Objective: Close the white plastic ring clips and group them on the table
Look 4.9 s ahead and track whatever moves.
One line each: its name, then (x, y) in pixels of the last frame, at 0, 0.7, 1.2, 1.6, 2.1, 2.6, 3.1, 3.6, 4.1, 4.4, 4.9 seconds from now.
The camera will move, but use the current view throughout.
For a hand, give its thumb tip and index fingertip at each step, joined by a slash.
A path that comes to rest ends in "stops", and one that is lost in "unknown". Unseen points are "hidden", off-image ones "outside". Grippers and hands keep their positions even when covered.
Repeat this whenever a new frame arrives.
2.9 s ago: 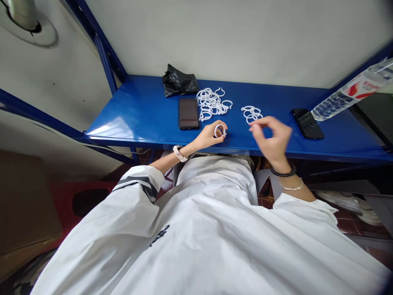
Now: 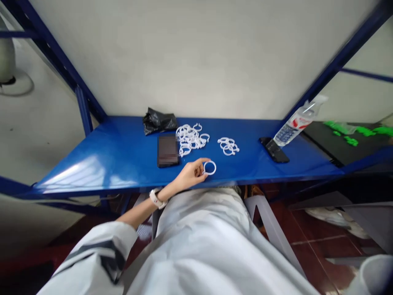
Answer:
white plastic ring clip: (209, 168) (209, 168) (210, 166) (209, 163) (213, 147) (210, 153) (209, 150) (208, 147) (209, 147) (208, 147) (211, 144)
left hand: (208, 173)/(210, 161) (209, 174)/(211, 161) (208, 173)/(210, 161) (207, 169)/(209, 157) (207, 150)/(213, 145) (208, 149)/(207, 149) (205, 146)/(208, 145) (205, 145)/(206, 143) (208, 144)/(206, 147) (207, 143)/(206, 145) (209, 143)/(208, 141)

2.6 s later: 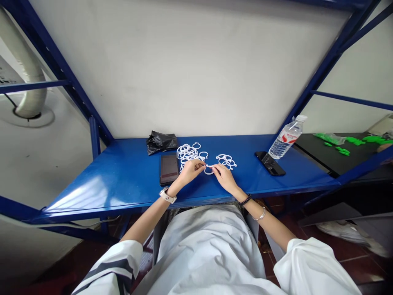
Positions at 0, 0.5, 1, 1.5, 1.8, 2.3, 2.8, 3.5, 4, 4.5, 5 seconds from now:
white plastic ring clip: (209, 170) (207, 167) (207, 164) (207, 164) (207, 164) (209, 162) (209, 163) (206, 171) (206, 172) (206, 171) (208, 165)
right hand: (213, 167)/(209, 170) (209, 165)/(205, 162) (206, 167)/(205, 158) (206, 168)/(204, 159) (205, 168)/(204, 158) (208, 160)/(205, 158) (209, 159)/(211, 168) (208, 167)/(211, 174) (209, 168)/(212, 174) (208, 165)/(205, 168) (209, 163)/(205, 164)

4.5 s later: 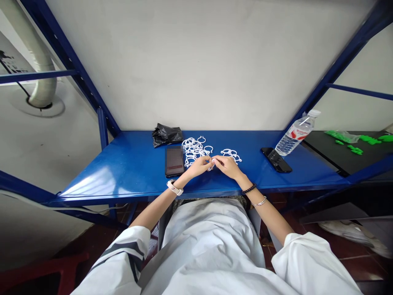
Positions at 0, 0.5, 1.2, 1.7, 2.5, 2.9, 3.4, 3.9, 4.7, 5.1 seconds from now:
white plastic ring clip: (211, 165) (213, 159) (208, 156) (211, 153) stops
left hand: (216, 162)/(210, 167) (215, 162)/(210, 156) (214, 161)/(211, 151) (216, 158)/(213, 148) (213, 156)/(217, 150) (207, 153)/(215, 143) (206, 149)/(215, 145) (207, 149)/(214, 145) (209, 150)/(216, 149) (209, 149)/(213, 152)

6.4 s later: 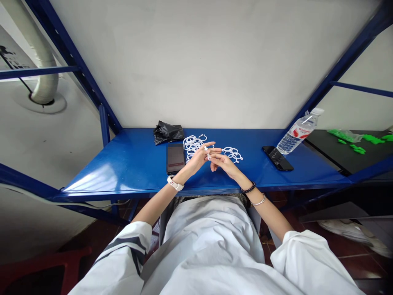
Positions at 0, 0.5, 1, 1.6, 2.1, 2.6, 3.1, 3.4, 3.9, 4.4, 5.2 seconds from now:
white plastic ring clip: (208, 152) (209, 153) (210, 154) (205, 156) (206, 157) (205, 158) (205, 160) (204, 159) (202, 158) (206, 155) (204, 166)
left hand: (212, 150)/(216, 143) (214, 152)/(217, 145) (215, 152)/(218, 148) (216, 150)/(216, 152) (216, 152)/(211, 161) (216, 152)/(210, 163) (211, 144)/(214, 157) (207, 140)/(210, 157) (202, 137)/(203, 152) (207, 143)/(214, 154) (208, 150)/(209, 155)
right hand: (209, 159)/(206, 161) (210, 159)/(207, 162) (211, 159)/(208, 163) (206, 163)/(207, 163) (207, 165)/(204, 161) (205, 165)/(203, 160) (202, 167)/(205, 168) (202, 168)/(203, 169) (202, 166)/(203, 168) (205, 162)/(205, 164) (206, 167)/(204, 169)

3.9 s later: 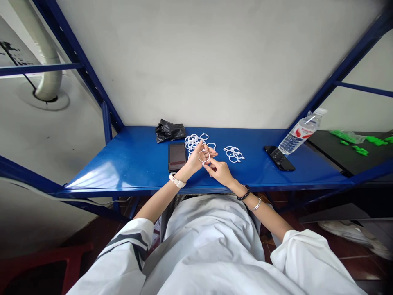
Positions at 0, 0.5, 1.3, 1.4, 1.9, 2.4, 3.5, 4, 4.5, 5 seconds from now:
white plastic ring clip: (204, 157) (208, 153) (205, 165) (205, 166) (203, 172) (233, 157) hidden hidden hidden hidden
white plastic ring clip: hidden hidden hidden hidden hidden hidden (207, 151) (209, 150) (214, 150) (217, 152)
left hand: (204, 136)/(205, 151) (209, 142)/(216, 153) (210, 148)/(211, 154) (206, 147)/(210, 153) (211, 153)/(213, 155) (199, 162)/(197, 161) (205, 152)/(204, 156) (209, 148)/(207, 151) (214, 150)/(210, 152) (216, 151)/(214, 154)
right hand: (203, 165)/(205, 167) (206, 161)/(207, 163) (208, 166)/(205, 168) (204, 171)/(201, 172) (203, 177)/(207, 176) (229, 151)/(233, 154) (226, 153)/(225, 152) (215, 159)/(212, 156) (216, 157)/(216, 156) (218, 155)/(218, 158)

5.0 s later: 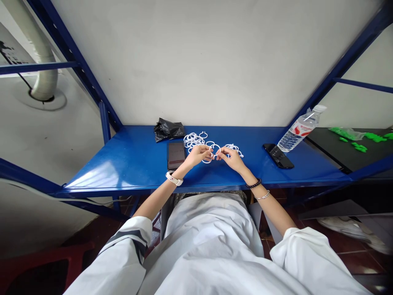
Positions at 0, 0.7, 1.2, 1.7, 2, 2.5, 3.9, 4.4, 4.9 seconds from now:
left hand: (214, 150)/(213, 152) (219, 159)/(217, 148) (217, 156)/(218, 152) (216, 152)/(213, 151) (217, 153)/(212, 153) (212, 153)/(211, 156) (212, 153)/(208, 157) (218, 154)/(212, 155) (219, 156)/(215, 157)
right hand: (217, 153)/(217, 156) (215, 155)/(219, 158) (216, 155)/(215, 149) (215, 156)/(214, 148) (215, 156)/(213, 147) (214, 157)/(211, 146) (214, 157)/(216, 151) (218, 155)/(215, 146) (218, 154)/(215, 145)

